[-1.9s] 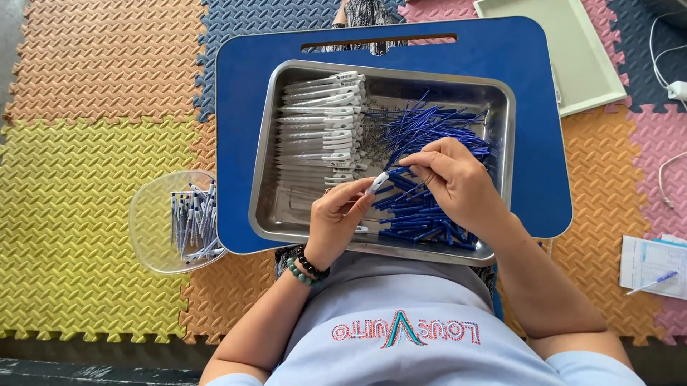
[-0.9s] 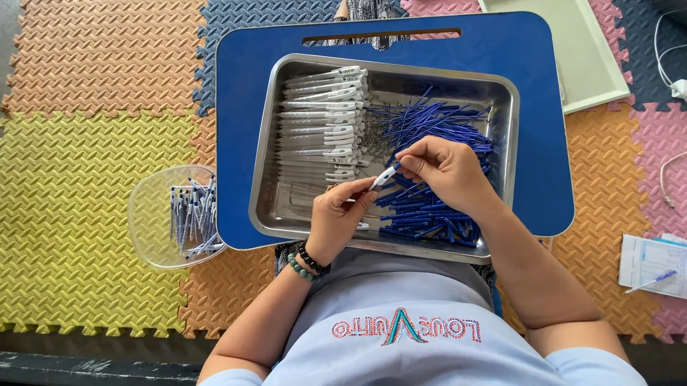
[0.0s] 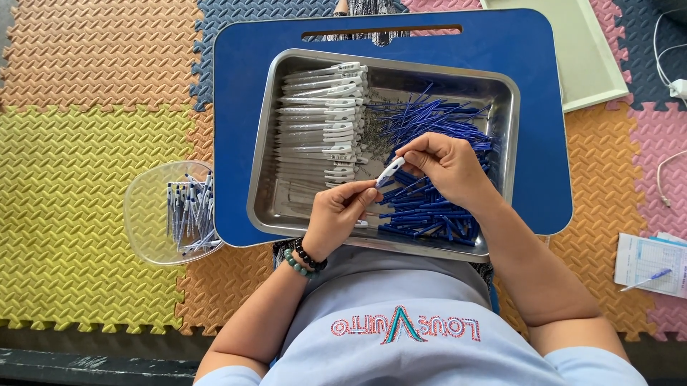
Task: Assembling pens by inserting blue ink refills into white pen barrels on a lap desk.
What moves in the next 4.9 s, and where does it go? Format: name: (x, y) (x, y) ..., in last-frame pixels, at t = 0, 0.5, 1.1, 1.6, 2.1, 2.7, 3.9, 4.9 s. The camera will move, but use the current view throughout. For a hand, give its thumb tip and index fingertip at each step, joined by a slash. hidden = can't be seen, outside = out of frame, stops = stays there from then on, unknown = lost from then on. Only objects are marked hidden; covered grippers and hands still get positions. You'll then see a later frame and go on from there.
white pen barrel: (386, 175) (229, 156) hidden hidden hidden hidden hidden hidden
white pen barrel: hidden hidden (334, 218) (352, 217) (358, 207) (363, 191) (358, 176) (371, 182)
left hand: (372, 190)/(377, 181) (233, 169)/(230, 160) (285, 194)/(291, 192) (344, 231)/(341, 219) (349, 214)/(355, 205) (349, 197)/(358, 192) (351, 188)/(358, 172) (359, 195)/(367, 182)
right hand: (408, 152)/(400, 155) (396, 163)/(399, 161) (381, 170)/(391, 170) (409, 170)/(403, 166) (418, 171)/(416, 165) (408, 178)/(404, 177) (432, 166)/(439, 159) (428, 139)/(415, 143)

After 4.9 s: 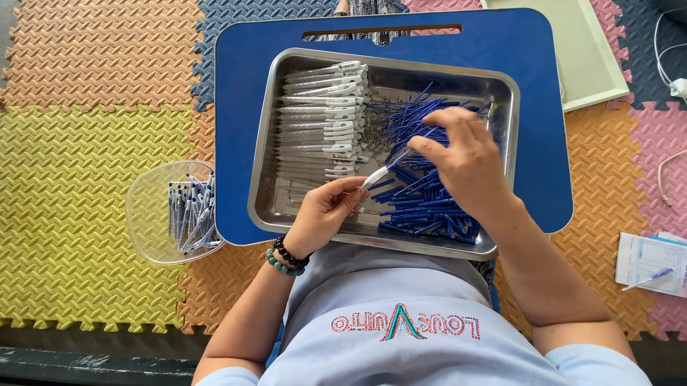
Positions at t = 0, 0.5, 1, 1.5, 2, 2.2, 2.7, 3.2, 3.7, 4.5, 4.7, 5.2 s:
white pen barrel: (370, 181) (339, 170) (354, 169) (365, 174) (366, 175) (367, 173) (367, 175) (367, 172) (199, 156) hidden hidden hidden
white pen barrel: hidden hidden hidden hidden hidden hidden hidden hidden hidden (341, 196) (343, 188) (320, 143)
blue pen plunger: hidden (374, 185) (381, 149) (390, 152) (391, 153) (387, 157) hidden hidden hidden hidden hidden hidden
left hand: (359, 194)/(366, 181) (334, 175)/(336, 157) (348, 179)/(353, 165) (355, 187)/(360, 173) (354, 186)/(360, 176) (354, 186)/(360, 175) (356, 187)/(358, 177) (357, 185)/(360, 173) (200, 171)/(195, 156) (332, 199)/(332, 194) (332, 196)/(336, 191) (319, 150)/(324, 140)
right hand: (427, 138)/(414, 141) (382, 184)/(387, 178) (395, 150)/(390, 146) (402, 142)/(400, 138) (401, 142)/(397, 142) (393, 148)/(388, 147) (387, 156)/(385, 162) (387, 153)/(383, 157) (385, 157)/(392, 154) (396, 142)/(390, 137) (399, 137)/(393, 129) (402, 135)/(393, 131)

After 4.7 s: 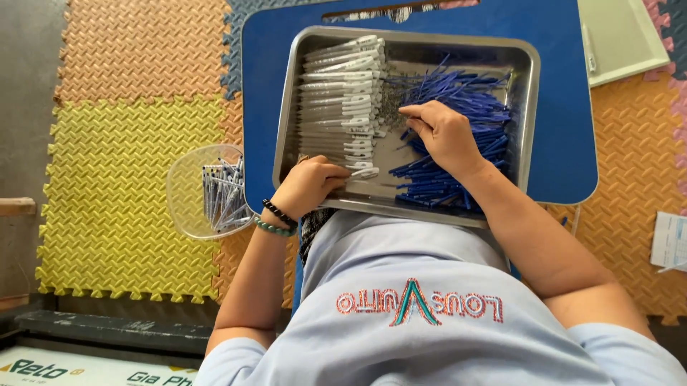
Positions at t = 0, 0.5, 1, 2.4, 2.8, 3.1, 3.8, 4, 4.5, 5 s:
white pen barrel: (352, 174) (327, 127) (326, 102) (583, 59) (580, 55) (561, 75) (378, 138) (369, 135) (387, 148) (390, 150)
thin blue ink refill: hidden hidden hidden hidden hidden hidden hidden hidden (451, 102) (426, 119)
left hand: (341, 181)/(345, 176) (325, 134)/(331, 124) (336, 121)/(335, 110) (363, 174)/(367, 161) (362, 175)/(367, 163) (363, 174)/(366, 163) (377, 162)/(384, 147) (375, 158)/(376, 145) (378, 162)/(383, 149) (380, 164)/(384, 151)
right hand: (408, 119)/(401, 110) (411, 116)/(402, 112) (406, 117)/(403, 113) (662, 30)/(678, 26) (659, 22)/(684, 14) (617, 37)/(630, 34) (407, 113)/(407, 91) (454, 99)/(458, 89) (490, 69)/(491, 69) (443, 94)/(441, 88)

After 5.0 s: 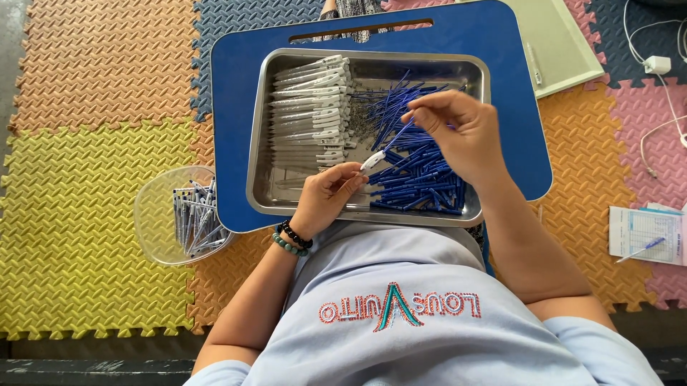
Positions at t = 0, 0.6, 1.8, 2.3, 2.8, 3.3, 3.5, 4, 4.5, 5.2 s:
white pen barrel: (368, 165) (364, 162) (370, 177) (377, 180) (377, 183) (377, 184) (377, 187) (381, 182) (374, 187) (373, 187)
blue pen plunger: hidden hidden (399, 152) (398, 152) (395, 158) (403, 162) (404, 166) (410, 155) (404, 162) (402, 160)
left hand: (360, 178)/(363, 166) (360, 178)/(363, 168) (365, 192)/(365, 180) (369, 197)/(373, 182) (368, 201)/(373, 187) (365, 199)/(371, 183) (370, 205)/(372, 193) (371, 204)/(373, 190) (359, 203)/(364, 190) (359, 202)/(365, 191)
right hand: (414, 111)/(412, 106) (404, 168)/(404, 162) (390, 163)/(392, 153) (393, 164)/(389, 133) (394, 169)/(392, 140) (393, 171)/(401, 138) (394, 172)/(403, 142) (405, 165)/(416, 134) (405, 165)/(402, 139) (403, 162)/(399, 143)

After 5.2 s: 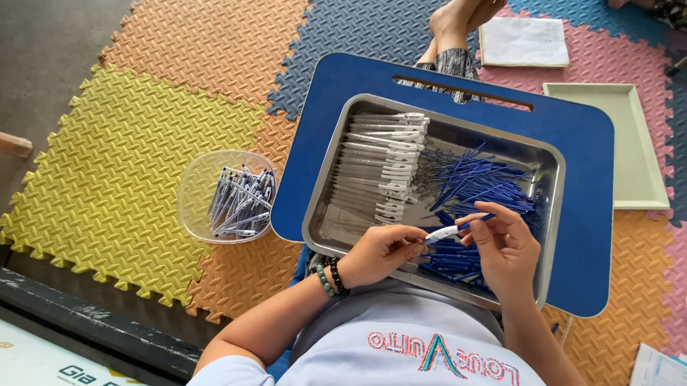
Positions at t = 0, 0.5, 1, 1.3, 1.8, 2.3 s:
right hand: (477, 223)/(478, 203) (476, 214)/(483, 193) (487, 213)/(477, 206) (482, 217)/(467, 214) (475, 221)/(463, 221) (469, 230)/(453, 235)

